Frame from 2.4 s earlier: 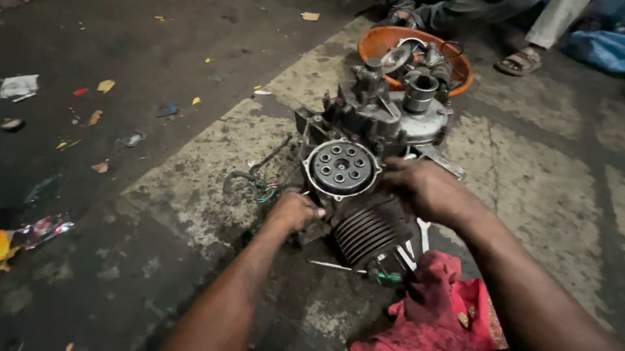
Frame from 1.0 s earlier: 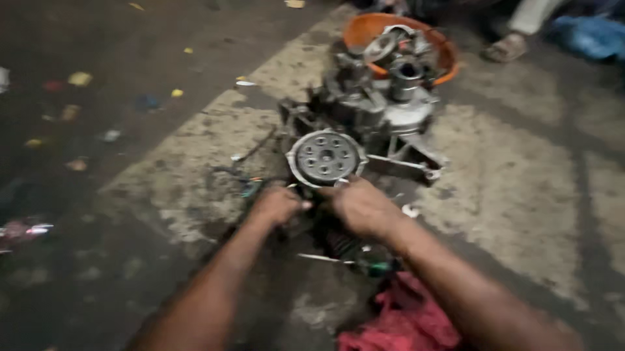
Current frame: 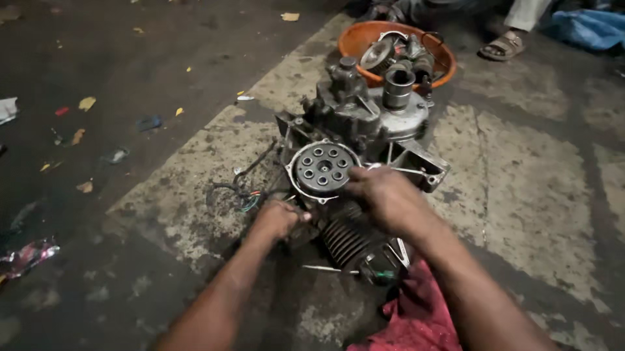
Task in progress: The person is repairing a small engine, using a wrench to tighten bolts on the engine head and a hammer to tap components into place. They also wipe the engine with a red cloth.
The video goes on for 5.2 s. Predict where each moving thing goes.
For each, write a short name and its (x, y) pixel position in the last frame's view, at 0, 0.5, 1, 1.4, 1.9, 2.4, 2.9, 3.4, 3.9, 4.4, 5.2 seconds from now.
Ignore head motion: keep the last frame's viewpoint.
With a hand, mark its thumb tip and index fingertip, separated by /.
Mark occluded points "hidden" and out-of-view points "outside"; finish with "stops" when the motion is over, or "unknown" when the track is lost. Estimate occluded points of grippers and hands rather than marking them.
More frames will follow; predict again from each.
small steel wrench: (369, 170) (377, 158) (357, 178) (376, 176) (398, 174) (417, 172) (426, 165) hidden hidden hidden hidden
right hand: (370, 208)/(353, 194) (378, 197)/(349, 188) (358, 215)/(336, 197) (386, 203)/(370, 186) (384, 205)/(365, 187) (409, 200)/(389, 185) (399, 192)/(397, 178) (385, 189)/(383, 182) (376, 180)/(381, 180) (372, 190)/(376, 192) (384, 183)/(372, 170)

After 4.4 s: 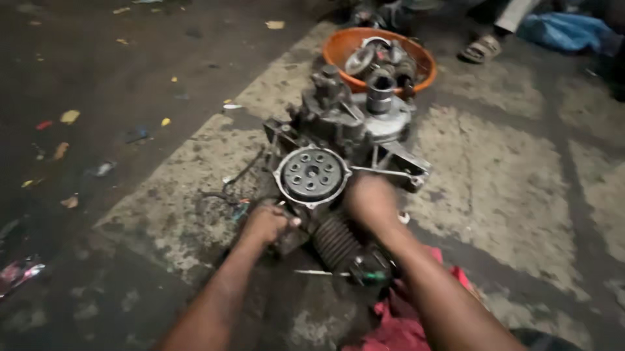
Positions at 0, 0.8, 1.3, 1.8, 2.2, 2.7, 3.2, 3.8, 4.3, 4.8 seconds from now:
small steel wrench: hidden hidden hidden hidden (364, 183) hidden hidden hidden hidden (425, 144)
right hand: (357, 192)/(361, 193) (367, 184)/(356, 173) (358, 179)/(359, 177) (358, 192)/(352, 184) (361, 200)/(347, 191) (395, 146)/(395, 139) (364, 155)/(367, 153) (367, 158)/(370, 149) (405, 166)/(408, 162) (397, 161)/(398, 155)

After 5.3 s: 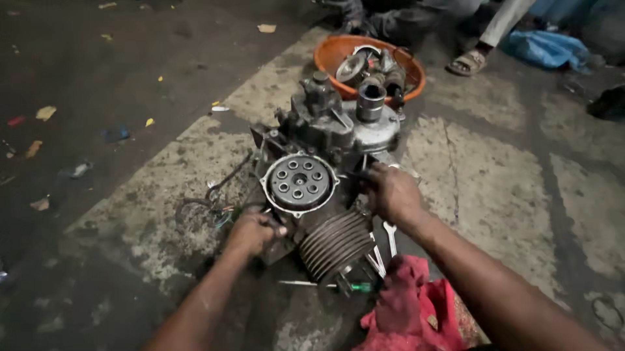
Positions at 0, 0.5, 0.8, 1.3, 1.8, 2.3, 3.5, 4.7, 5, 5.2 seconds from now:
small metal engine with finned cylinder: (324, 173) (323, 172) (326, 174) (325, 175) (322, 172) (320, 168) (326, 181) stops
small steel wrench: (389, 168) (412, 159) (393, 164) (376, 181) (448, 168) (434, 174) hidden hidden hidden hidden
left hand: (285, 231)/(273, 223) (282, 232)/(272, 231) (287, 231)/(272, 223) (285, 234)/(270, 229) (280, 234)/(267, 230) (281, 228)/(265, 221) (320, 289)/(325, 267) (285, 258)/(316, 202) (278, 260)/(316, 202) (275, 258)/(313, 200)
right hand: (376, 176)/(375, 170) (384, 170)/(381, 157) (384, 179)/(377, 164) (374, 195)/(361, 182) (425, 179)/(408, 169) (416, 193)/(402, 181) (420, 187)/(413, 184) (340, 289)/(351, 274) (369, 249)/(378, 244) (340, 274)/(350, 267)

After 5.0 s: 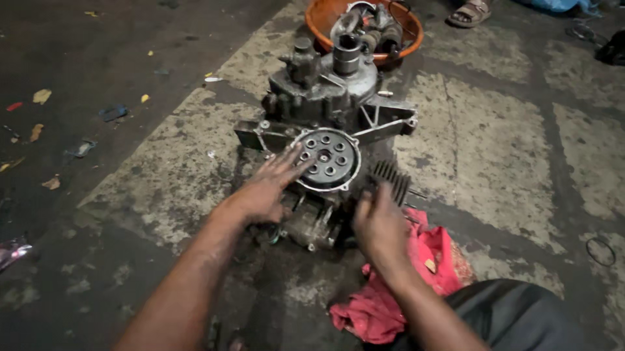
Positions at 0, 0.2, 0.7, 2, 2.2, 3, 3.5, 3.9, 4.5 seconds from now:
small metal engine with finned cylinder: (326, 139) (323, 137) (326, 137) (315, 134) (317, 133) (325, 135) stops
small steel wrench: hidden hidden (370, 215) hidden hidden (377, 197) (372, 196) (367, 195) (367, 189)
left hand: (282, 213)/(314, 156) (279, 212)/(311, 154) (288, 215)/(314, 154) (286, 218)/(298, 150) (288, 220)/(301, 150) (298, 215)/(306, 149) (297, 215)/(304, 151) (314, 197)/(310, 150) (316, 199)/(311, 150)
right hand: (367, 198)/(375, 193) (341, 224)/(351, 217) (349, 217)/(351, 210) (330, 215)/(332, 218) (323, 220)/(324, 219) (361, 209)/(356, 192) (355, 203)/(348, 190) (343, 205)/(342, 188) (348, 207)/(345, 191)

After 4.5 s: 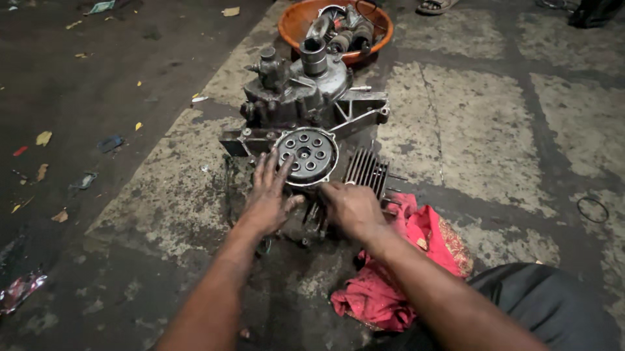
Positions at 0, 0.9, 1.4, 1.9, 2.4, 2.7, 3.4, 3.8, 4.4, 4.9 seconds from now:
left hand: (302, 201)/(290, 155) (314, 208)/(289, 154) (311, 209)/(285, 157) (310, 218)/(287, 154) stops
right hand: (331, 205)/(326, 190) (346, 171)/(347, 167) (346, 154)/(354, 153) (352, 148)/(352, 145) (349, 154)/(349, 144) (350, 135)/(352, 129) (352, 136)/(356, 128) (352, 126)/(354, 128) (368, 121)/(372, 117) (340, 131)/(341, 126)

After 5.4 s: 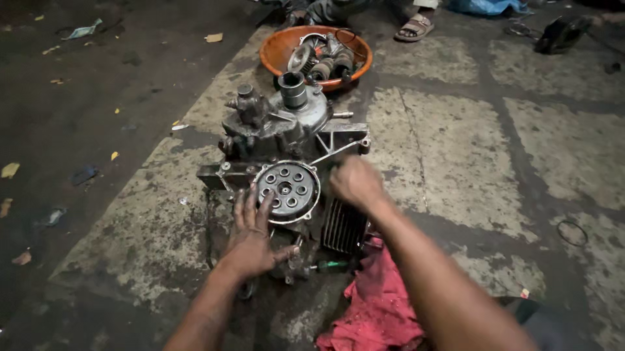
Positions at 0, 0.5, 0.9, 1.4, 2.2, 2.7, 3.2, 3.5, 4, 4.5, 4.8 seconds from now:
right hand: (334, 170)/(339, 167) (328, 208)/(331, 203) (332, 215)/(335, 210) (322, 235)/(324, 230) (323, 245)/(316, 208) (318, 237)/(323, 216) (318, 220)/(325, 204) (322, 250)/(323, 243) (329, 249)/(324, 215) (322, 275)/(313, 247) (317, 276)/(308, 245)

